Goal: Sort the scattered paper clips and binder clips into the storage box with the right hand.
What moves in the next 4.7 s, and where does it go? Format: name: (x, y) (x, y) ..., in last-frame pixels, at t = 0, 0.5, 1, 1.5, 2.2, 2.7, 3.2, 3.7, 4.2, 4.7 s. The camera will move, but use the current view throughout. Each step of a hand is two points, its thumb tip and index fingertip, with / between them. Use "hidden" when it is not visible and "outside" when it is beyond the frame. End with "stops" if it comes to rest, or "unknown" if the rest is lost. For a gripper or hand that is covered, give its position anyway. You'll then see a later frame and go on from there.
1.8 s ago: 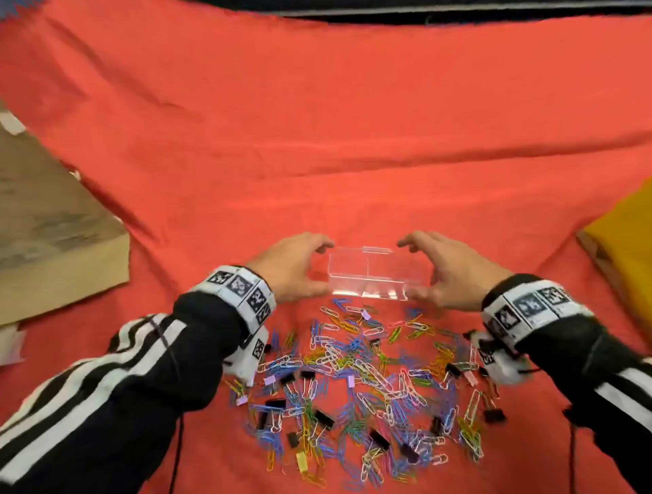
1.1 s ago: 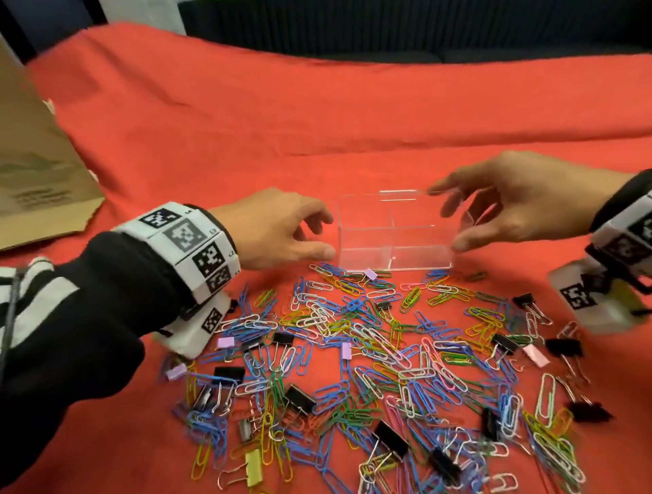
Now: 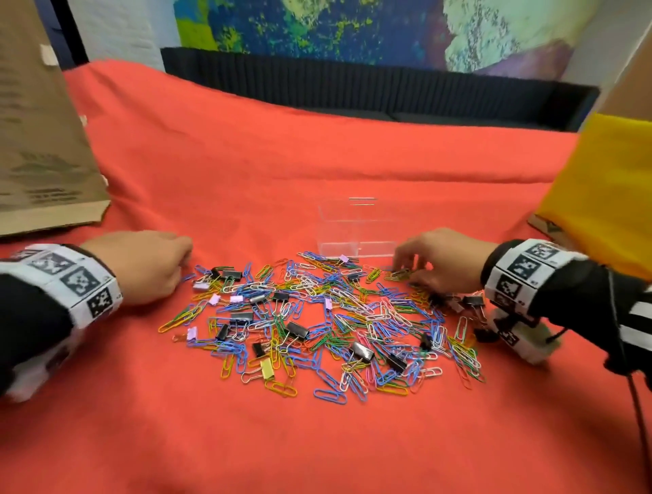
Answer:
small purple binder clip: (343, 259) (343, 259) (343, 259) (343, 259) (343, 259) (343, 259) (343, 259) (343, 259) (343, 259) (368, 289)
bunch of mixed-color paper clips: hidden hidden (426, 269) (397, 193) (375, 244) stops
left hand: (184, 265)/(177, 265) (162, 257)/(167, 264) (166, 264)/(180, 260) (171, 266)/(177, 260) (162, 262)/(160, 265) stops
right hand: (409, 279)/(392, 272) (424, 270)/(401, 271) (424, 267)/(415, 264) (399, 189)/(391, 185) (373, 238)/(366, 238) (360, 276)/(341, 273) (374, 268)/(362, 270) (362, 273)/(354, 277) (369, 275)/(348, 280) (370, 285)/(362, 288)

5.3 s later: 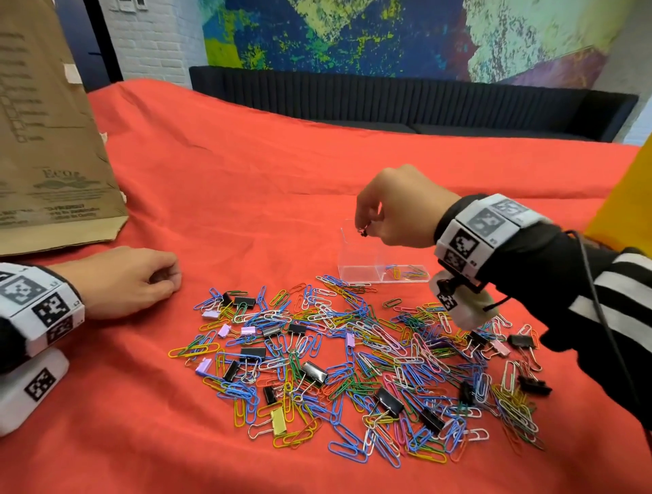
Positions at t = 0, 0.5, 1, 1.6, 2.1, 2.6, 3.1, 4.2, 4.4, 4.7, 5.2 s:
small black binder clip: (364, 232) hidden hidden hidden (355, 274) stops
small purple binder clip: (367, 228) hidden hidden hidden (362, 266) stops
bunch of mostly blue paper clips: hidden hidden (360, 305) (362, 307) (388, 291) (408, 220) (406, 271) (406, 271) (406, 271) hidden hidden
bunch of green and white paper clips: hidden hidden hidden hidden hidden hidden hidden (448, 246) (429, 212) (408, 268) hidden
left hand: (175, 286)/(174, 290) (177, 284)/(176, 290) (178, 284)/(177, 290) (178, 286)/(177, 292) (176, 286)/(175, 291) (172, 287)/(172, 291) (172, 288)/(169, 291) (171, 288)/(185, 285) (172, 287)/(186, 283) (172, 288)/(169, 291) (172, 288)/(169, 291)
right hand: (375, 225)/(359, 232) (350, 294)/(320, 286) (372, 287)/(347, 284) (373, 312)/(338, 309) (404, 296)/(398, 286) (425, 217)/(418, 212) (432, 252)/(423, 254) (450, 247)/(434, 234) (431, 211)/(417, 201) (417, 227)/(404, 220) (377, 300)/(359, 292)

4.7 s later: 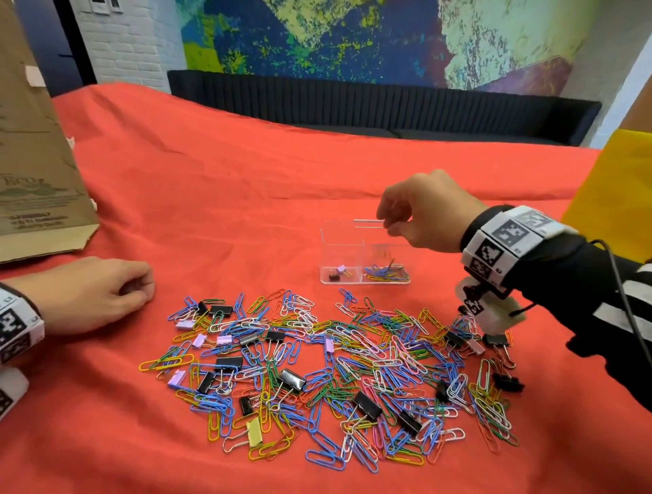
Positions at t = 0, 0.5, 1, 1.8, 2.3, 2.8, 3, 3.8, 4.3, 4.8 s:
small bunch of blue paper clips: (347, 296) (347, 296) (357, 312) (397, 231) (387, 274) hidden hidden hidden hidden hidden
bunch of green and yellow paper clips: hidden hidden hidden hidden hidden (405, 319) (405, 319) (418, 273) (383, 273) hidden
left hand: (146, 297)/(143, 300) (147, 297)/(143, 300) (146, 297)/(143, 301) (149, 299)/(161, 293) (146, 298)/(162, 293) (145, 297)/(157, 295) (145, 297)/(156, 295) (143, 298)/(152, 297) stops
right hand: (395, 230)/(381, 223) (356, 303)/(339, 295) (368, 306)/(351, 319) (395, 220)/(386, 220) (414, 239)/(407, 239) (427, 263)/(411, 267) (430, 322)/(389, 314) (424, 275)/(420, 275) (397, 231)/(391, 228) (455, 331)/(397, 322)

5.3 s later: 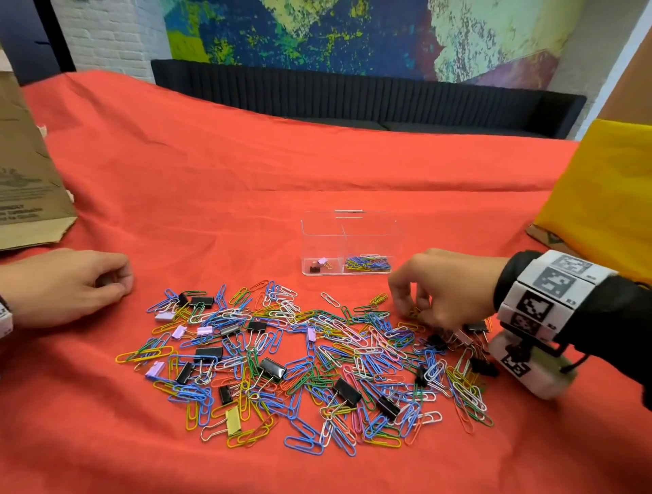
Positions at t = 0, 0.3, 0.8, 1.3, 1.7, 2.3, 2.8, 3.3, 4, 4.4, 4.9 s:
black binder clip: (476, 327) (476, 327) (476, 327) (476, 327) (476, 327) (476, 327) (476, 327) (476, 327) (460, 292) (444, 303) (407, 252)
black binder clip: (447, 297) (447, 297) (447, 297) (447, 297) (447, 297) (447, 297) (447, 297) (445, 304) (440, 311) (438, 311) (417, 269)
bunch of yellow paper clips: (418, 317) (405, 272) (367, 259) hidden hidden hidden hidden hidden hidden hidden hidden
bunch of yellow and green paper clips: hidden (379, 301) (379, 301) (379, 311) (377, 297) (371, 204) (369, 258) hidden hidden hidden hidden
left hand: (125, 290)/(126, 292) (123, 291)/(124, 293) (125, 291)/(122, 295) (126, 291)/(123, 295) (127, 289)/(125, 294) (154, 266)/(152, 269) (157, 277)/(153, 281) (153, 279)/(146, 283) (155, 276)/(146, 282) stops
right hand: (427, 308)/(406, 315) (412, 271)/(402, 266) (387, 215)/(375, 212) (380, 324)/(357, 313) (380, 298)/(369, 301) (380, 208)/(369, 203) (444, 284)/(432, 279) (454, 300)/(448, 302) (461, 303)/(440, 284) (445, 311)/(433, 310) (411, 257)/(393, 255)

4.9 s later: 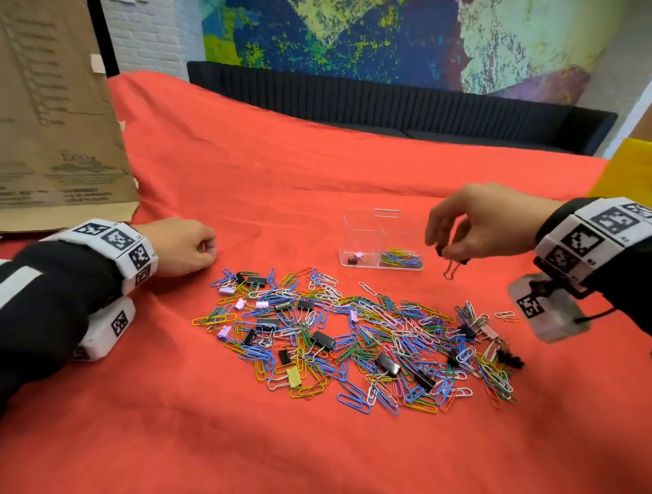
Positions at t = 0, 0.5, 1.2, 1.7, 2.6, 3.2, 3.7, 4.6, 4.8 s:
black binder clip: (443, 250) (376, 200) (367, 231) (357, 252) stops
black binder clip: (455, 263) (365, 210) (352, 253) stops
bunch of mixed-color paper clips: hidden hidden hidden hidden (426, 213) (402, 256) hidden hidden hidden
bunch of mixed-color paper clips: hidden hidden hidden hidden (466, 312) (466, 312) (467, 316) (423, 219) (410, 248)
right hand: (448, 254)/(432, 250) (371, 203)/(361, 205) (366, 219)/(364, 217) (405, 295)/(385, 285) (424, 213)/(416, 206) (471, 291)/(444, 285) (481, 315)/(464, 317) (438, 224)/(435, 218) (428, 219)/(419, 214)

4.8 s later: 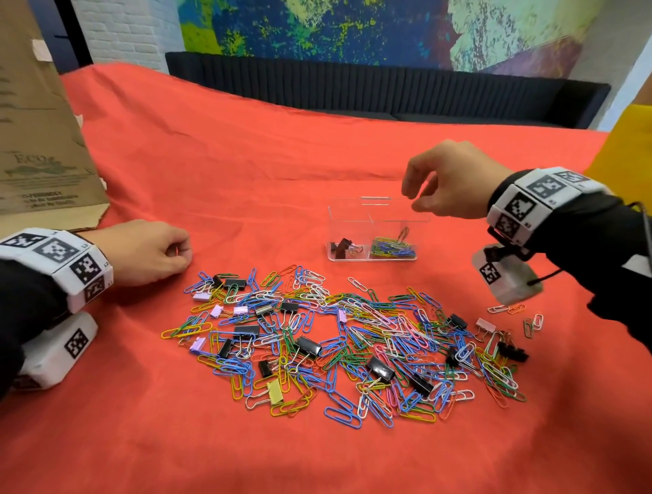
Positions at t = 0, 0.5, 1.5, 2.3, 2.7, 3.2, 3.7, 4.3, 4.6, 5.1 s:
bunch of white and orange paper clips: (517, 316) (517, 316) (430, 209) (393, 247) hidden hidden hidden hidden hidden hidden
bunch of mostly blue paper clips: hidden hidden hidden (424, 302) (426, 305) (410, 306) (418, 216) (387, 247) hidden hidden
bunch of mixed-color paper clips: hidden hidden hidden hidden hidden hidden hidden (371, 303) (371, 303) (392, 293)
right hand: (419, 205)/(409, 200) (542, 339)/(487, 309) (435, 203)/(423, 201) (453, 288)/(411, 283) (430, 312)/(411, 304) (417, 305)/(395, 308) (422, 210)/(410, 208) (411, 261)/(394, 257) (373, 317)/(339, 281) (393, 282)/(383, 282)

